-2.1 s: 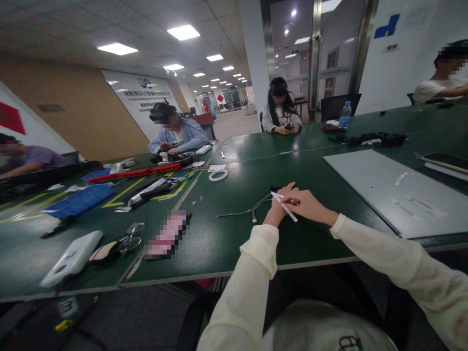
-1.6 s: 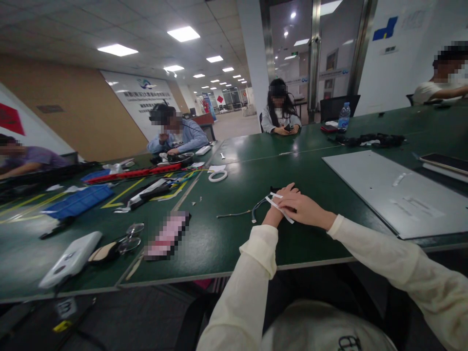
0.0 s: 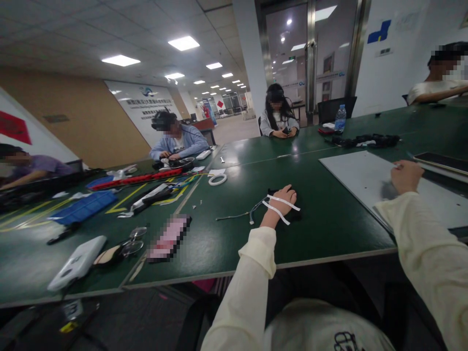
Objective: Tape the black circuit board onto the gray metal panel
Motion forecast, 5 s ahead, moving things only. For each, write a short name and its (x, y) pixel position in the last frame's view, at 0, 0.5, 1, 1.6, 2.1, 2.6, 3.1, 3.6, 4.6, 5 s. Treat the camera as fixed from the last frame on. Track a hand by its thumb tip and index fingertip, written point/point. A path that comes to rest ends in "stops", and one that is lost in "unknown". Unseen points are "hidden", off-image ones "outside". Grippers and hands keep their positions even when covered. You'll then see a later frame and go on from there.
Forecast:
gray metal panel: (388, 189) (388, 189) (388, 189) (388, 189) (388, 189) (388, 189) (392, 189) (393, 189) (345, 190) (331, 195)
black circuit board with cable: (286, 203) (284, 203) (286, 203) (288, 207) (286, 208) (286, 207) (285, 204) (286, 203) (285, 204) (282, 191)
white tape strip: (284, 202) (285, 202) (284, 202) (278, 199) (271, 207) (278, 207) (277, 209) (274, 208) (274, 209) (265, 203)
white tape strip: (277, 211) (278, 211) (278, 212) (273, 211) (274, 212) (273, 212) (272, 212) (270, 211) (270, 211) (260, 205)
white tape strip: hidden (394, 163) (356, 169) (272, 181) (268, 199) (275, 201) (278, 204) (276, 202) (279, 203) (268, 195)
left hand: (296, 194)/(295, 193) (296, 195)/(296, 189) (296, 195)/(293, 192) (290, 192)/(291, 189) (290, 198)/(292, 198) (288, 197)/(288, 198) (295, 198)/(287, 196) (298, 204)/(289, 195) (298, 204)/(291, 195) (290, 196)/(283, 184)

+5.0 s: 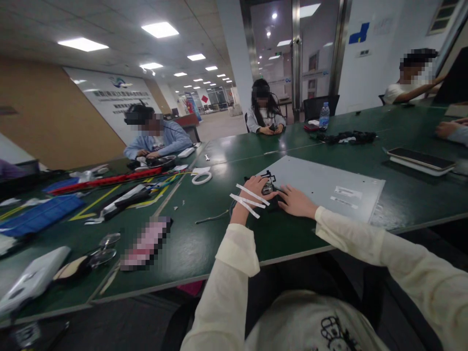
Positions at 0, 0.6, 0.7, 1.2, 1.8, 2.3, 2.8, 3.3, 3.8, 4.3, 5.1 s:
gray metal panel: (316, 191) (296, 196) (289, 198) (274, 206) stops
white tape strip: (251, 202) (253, 200) (256, 200) (260, 204) (262, 204) (263, 205) (260, 205) (261, 205) (252, 201) (260, 204) (260, 201)
white tape strip: (246, 205) (246, 202) (249, 202) (255, 207) (258, 207) (258, 208) (256, 209) (259, 210) (250, 207) (256, 208) (255, 204)
white tape strip: (253, 194) (254, 188) (258, 190) (262, 196) (265, 197) (265, 199) (259, 196) (256, 197) (272, 174) (278, 186) (280, 185)
left hand: (276, 194)/(269, 182) (276, 190)/(272, 179) (280, 192)/(275, 181) (282, 197)/(276, 189) (284, 197)/(279, 192) (283, 197)/(278, 191) (276, 187)/(274, 188) (275, 187)/(275, 188) (255, 183)/(257, 180) (270, 190)/(272, 183) (271, 189)/(272, 183)
right hand: (279, 202)/(279, 190) (272, 239)/(260, 225) (274, 248)/(259, 234) (280, 264)/(259, 251) (281, 262)/(260, 254) (277, 257)/(259, 251) (278, 210)/(273, 210) (275, 201)/(278, 206) (284, 180)/(284, 185) (287, 189)/(286, 193) (288, 190)/(288, 195)

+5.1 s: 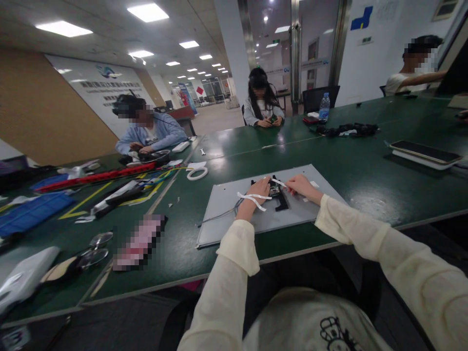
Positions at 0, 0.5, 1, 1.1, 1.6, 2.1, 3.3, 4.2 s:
white tape strip: (258, 197) (259, 194) (258, 193) (258, 194) (258, 196) (258, 197) (282, 189) (281, 197)
white tape strip: (253, 200) (254, 196) (253, 196) (253, 197) (253, 199) (253, 202) (254, 210) (251, 216)
left hand: (269, 185)/(271, 178) (271, 184)/(273, 180) (269, 186)/(274, 180) (269, 185)/(275, 180) (268, 183)/(270, 176) (263, 180)/(266, 177) (275, 189)/(274, 196) (267, 204)/(264, 209)
right hand: (287, 185)/(287, 191) (286, 185)/(287, 192) (283, 186)/(288, 189) (284, 187)/(289, 189) (294, 186)/(295, 177) (288, 174)/(284, 172) (287, 185)/(296, 190) (296, 189)/(301, 191)

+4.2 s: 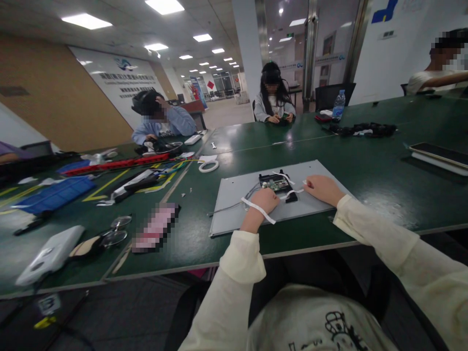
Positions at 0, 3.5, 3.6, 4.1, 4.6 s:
white tape strip: (291, 193) (298, 203) stops
white tape strip: (260, 210) (249, 232) (249, 231) (249, 157) (248, 178)
left hand: (276, 198)/(273, 203) (273, 213)/(274, 219) (273, 215)/(272, 222) (255, 208)/(252, 199) (247, 210)/(248, 201)
right hand: (306, 186)/(311, 188) (268, 247)/(258, 244) (270, 244)/(261, 242) (258, 166)/(249, 162) (253, 184)/(245, 180)

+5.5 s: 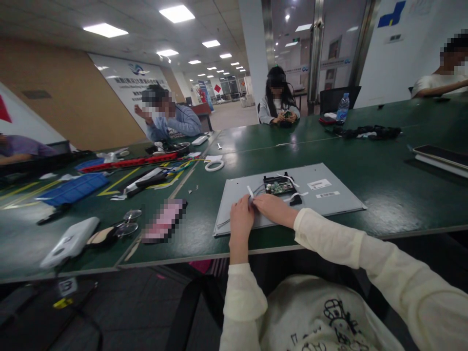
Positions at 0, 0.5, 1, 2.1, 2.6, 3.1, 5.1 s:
gray metal panel: (285, 197) (285, 197) (285, 197) (289, 193) (326, 175) (368, 177) (382, 177)
white tape strip: (251, 193) (254, 193) (258, 197) (339, 160) stops
left hand: (248, 206)/(251, 197) (251, 203)/(253, 191) (250, 199)/(251, 190) (249, 193)/(244, 183) (247, 197)/(244, 188) (249, 199)/(246, 190) (251, 202)/(251, 194)
right hand: (257, 207)/(254, 206) (257, 217)/(255, 210) (260, 230)/(257, 216) (273, 220)/(264, 204) (289, 178)/(294, 171) (315, 167)/(323, 164) unknown

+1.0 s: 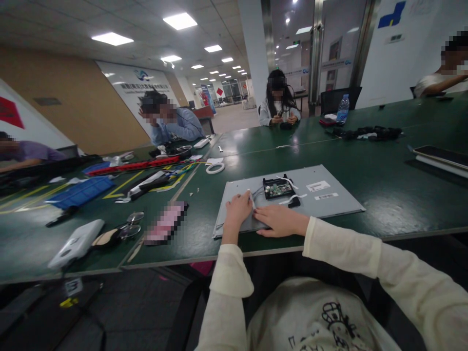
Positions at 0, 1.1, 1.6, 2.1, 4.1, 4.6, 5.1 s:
gray metal panel: (284, 198) (287, 196) (325, 177) (367, 179) (380, 179) stops
black circuit board with cable: (278, 188) (278, 188) (278, 188) (278, 188) hidden (359, 168) (351, 162)
white tape strip: (252, 201) (329, 165) stops
left hand: (250, 201)/(250, 192) (248, 196)/(244, 185) (246, 200)/(243, 190) (248, 202)/(246, 193) (251, 205)/(250, 196) (252, 206)/(253, 198) (253, 207)/(255, 200)
right hand: (259, 233)/(256, 219) (272, 222)/(263, 206) (289, 180)/(293, 173) (315, 170)/(322, 165) unknown

